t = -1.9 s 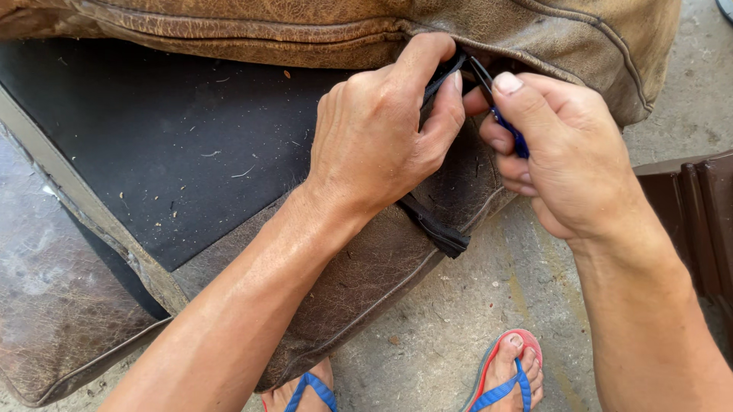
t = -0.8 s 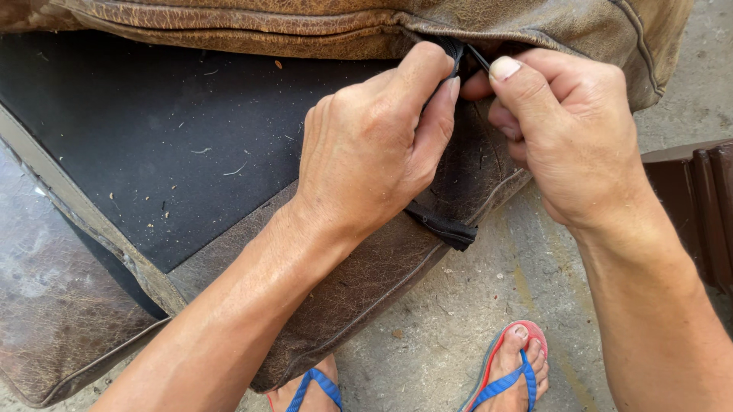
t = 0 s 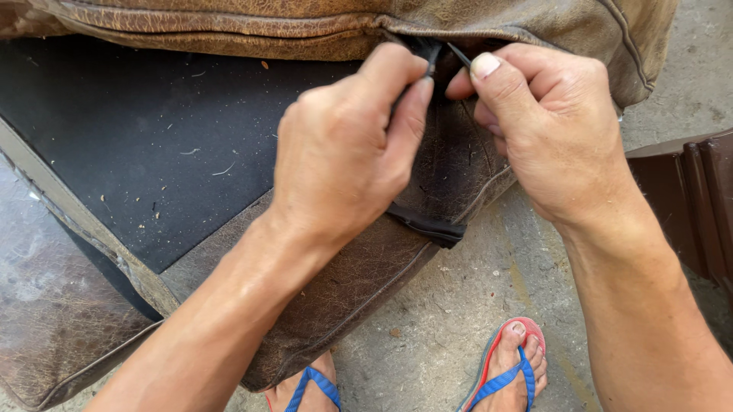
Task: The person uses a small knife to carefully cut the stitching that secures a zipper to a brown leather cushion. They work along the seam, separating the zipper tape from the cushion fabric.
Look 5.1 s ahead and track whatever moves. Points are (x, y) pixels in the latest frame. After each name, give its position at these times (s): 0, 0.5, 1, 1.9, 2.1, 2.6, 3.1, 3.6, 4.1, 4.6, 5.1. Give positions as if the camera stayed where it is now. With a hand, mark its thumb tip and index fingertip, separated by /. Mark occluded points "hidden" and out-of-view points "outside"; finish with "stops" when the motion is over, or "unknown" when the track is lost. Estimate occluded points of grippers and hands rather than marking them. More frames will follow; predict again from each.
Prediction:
blue-handled thread snips: (463, 58) (474, 98) (474, 102) (469, 97) (484, 104) (500, 84) (512, 198) (496, 185) (534, 41) (524, 37) (499, 37)
black zipper tape: (401, 214) (384, 218) (388, 225) (389, 229) (387, 231) (457, 68) (464, 133) (417, 183) (409, 191) (396, 185) (390, 182)
worn tan-brown leather cushion: (355, 17) (355, 17) (355, 17) (355, 17) (355, 17) (355, 17) outside outside outside outside outside
left hand: (433, 76)/(418, 70) (411, 67)/(407, 59) (413, 71)/(405, 72) (417, 73)/(413, 77) (421, 77)/(416, 80) (476, 190)/(475, 133) (458, 77)/(424, 92) (418, 42)/(429, 44) (468, 16)/(434, 30) (441, 26)/(407, 50) (441, 36)/(416, 55)
right hand: (486, 65)/(461, 95) (445, 100)/(467, 73) (452, 93)/(463, 89) (444, 83)/(465, 85) (456, 89)/(475, 92) (461, 87)/(466, 89) (459, 168)/(474, 160) (446, 153)/(451, 152) (493, 29)/(479, 39) (484, 24)/(478, 7) (473, 35)/(458, 22)

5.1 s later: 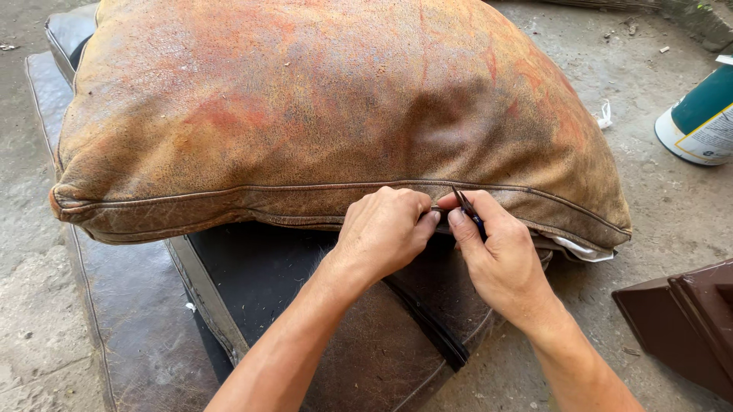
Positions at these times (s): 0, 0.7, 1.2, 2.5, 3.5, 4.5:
blue-handled thread snips: (472, 214) (474, 228) (475, 238) (461, 222) (462, 217) (460, 241)
black zipper tape: (410, 300) (399, 287) (400, 291) stops
worn tan-brown leather cushion: (332, 114) (351, 109) (339, 111) (334, 108) (327, 129) (339, 143)
left hand: (437, 213)/(424, 220) (424, 205)/(409, 217) (429, 208)/(413, 217) (430, 209)/(411, 220) (417, 207)/(408, 217) (423, 204)/(414, 211)
right hand: (455, 214)/(448, 204) (443, 215)/(434, 206) (449, 214)/(444, 211) (445, 221)/(447, 202) (460, 229)/(454, 216) (453, 221)/(440, 231)

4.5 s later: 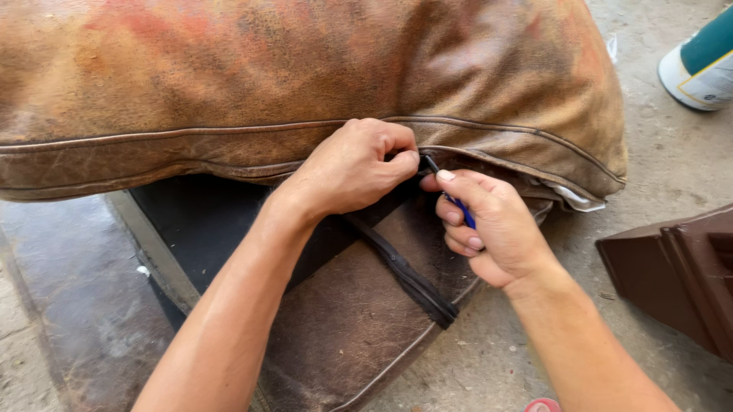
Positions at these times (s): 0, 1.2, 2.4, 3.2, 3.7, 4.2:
black zipper tape: (389, 254) (387, 257) (384, 253) (386, 263) (414, 301) (416, 301)
worn tan-brown leather cushion: (309, 78) (325, 86) (323, 104) (335, 105) (336, 113) (336, 113)
left hand: (411, 155)/(401, 163) (408, 153)/(402, 160) (407, 159)/(405, 164) (409, 169)/(404, 172) (422, 223)/(424, 187) (421, 222)/(423, 186)
right hand: (445, 175)/(430, 187) (438, 179)/(421, 192) (442, 176)/(423, 189) (438, 183)/(426, 195) (453, 206)/(442, 208) (449, 197)/(440, 200)

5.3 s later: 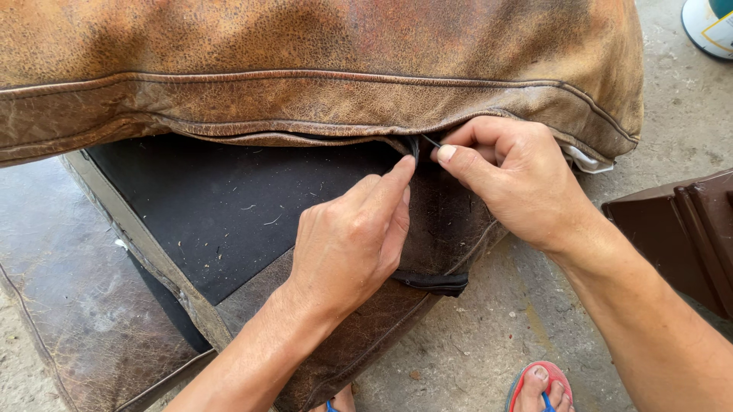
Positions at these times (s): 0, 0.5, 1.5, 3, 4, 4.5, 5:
blue-handled thread snips: (433, 142) (427, 142) (441, 176) (449, 173) (455, 168) (434, 157) (432, 158)
black zipper tape: (403, 277) (403, 281) (357, 290) (337, 276) (321, 277) stops
left hand: (406, 195)/(411, 159) (402, 205)/(407, 167) (374, 178)/(364, 157) (360, 153)/(351, 133) (346, 152)/(334, 130) (351, 152)/(339, 130) (349, 145)/(336, 120)
right hand: (444, 154)/(442, 162) (436, 152)/(439, 161) (421, 174)/(433, 155) (430, 170)/(444, 162) (430, 163)/(447, 152) (410, 156)/(429, 141) (408, 158)/(428, 148)

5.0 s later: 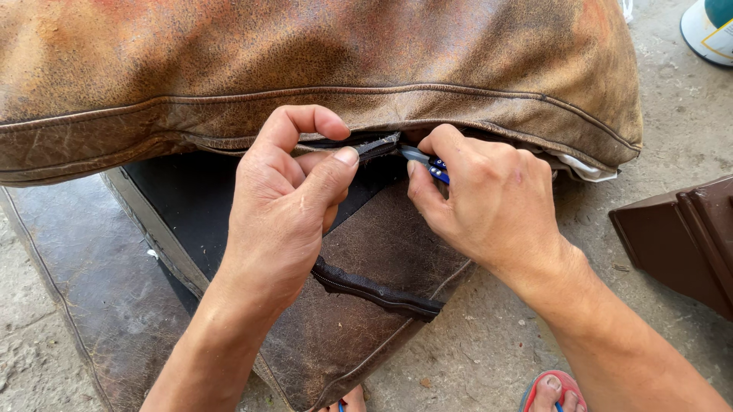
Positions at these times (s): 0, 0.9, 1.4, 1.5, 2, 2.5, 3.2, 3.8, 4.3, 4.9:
blue-handled thread snips: (432, 165) (434, 157) (440, 154) (438, 155) (465, 177) (425, 156) (423, 157) (422, 149) (412, 154) (404, 157)
black zipper tape: (325, 272) (324, 271) (319, 265) (319, 265) (342, 321) (397, 208) (383, 221) (386, 203) (381, 204) (374, 211)
left hand: (352, 154)/(340, 132) (351, 143)/(338, 119) (347, 134)/(333, 106) (349, 135)/(334, 108) (366, 202)/(362, 181) (399, 227)/(394, 192) (387, 237)/(384, 202) (377, 244)/(377, 210) (374, 246)/(375, 209) (370, 256)/(369, 219)
right hand: (410, 165)/(428, 156) (408, 160)/(429, 148) (413, 154)/(430, 143) (413, 156)/(431, 145) (434, 176)/(441, 163) (440, 167)/(437, 173) (439, 168)/(436, 178) (434, 158)/(432, 174) (425, 165)/(425, 177) (420, 167)/(418, 176)

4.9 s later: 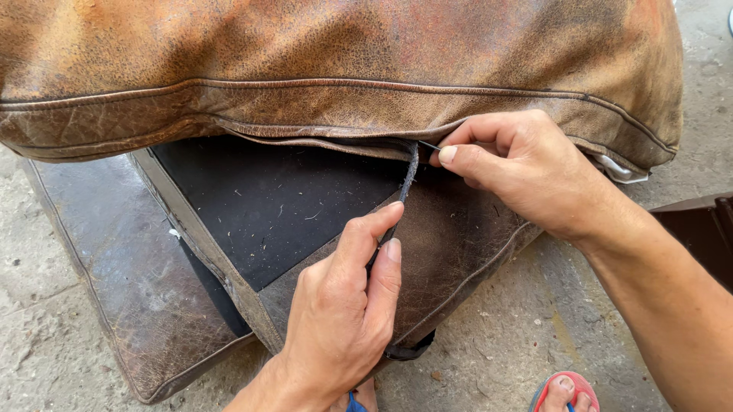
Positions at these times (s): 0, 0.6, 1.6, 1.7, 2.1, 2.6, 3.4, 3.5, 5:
blue-handled thread snips: (431, 147) (427, 146) (436, 172) (444, 170) (448, 161) (445, 149) (437, 142) (435, 142) (424, 145)
black zipper tape: (401, 199) (353, 212) (362, 187) (346, 171) (361, 164) (366, 154) (348, 141) (347, 141) (384, 217)
left hand: (395, 244)/(395, 207) (344, 234)/(344, 204) (342, 204)/(337, 161) (328, 187)/(320, 141) (341, 177)/(328, 120) (346, 166)/(330, 103) (325, 142)/(304, 76) (324, 143)/(303, 75) (377, 283)/(383, 260)
right hand: (447, 157)/(442, 167) (434, 160)/(430, 169) (422, 175)/(443, 171) (428, 172)/(448, 168) (426, 165)/(448, 151) (425, 156)/(446, 139) (420, 151)/(443, 134) (416, 148)/(439, 133) (443, 158)/(434, 175)

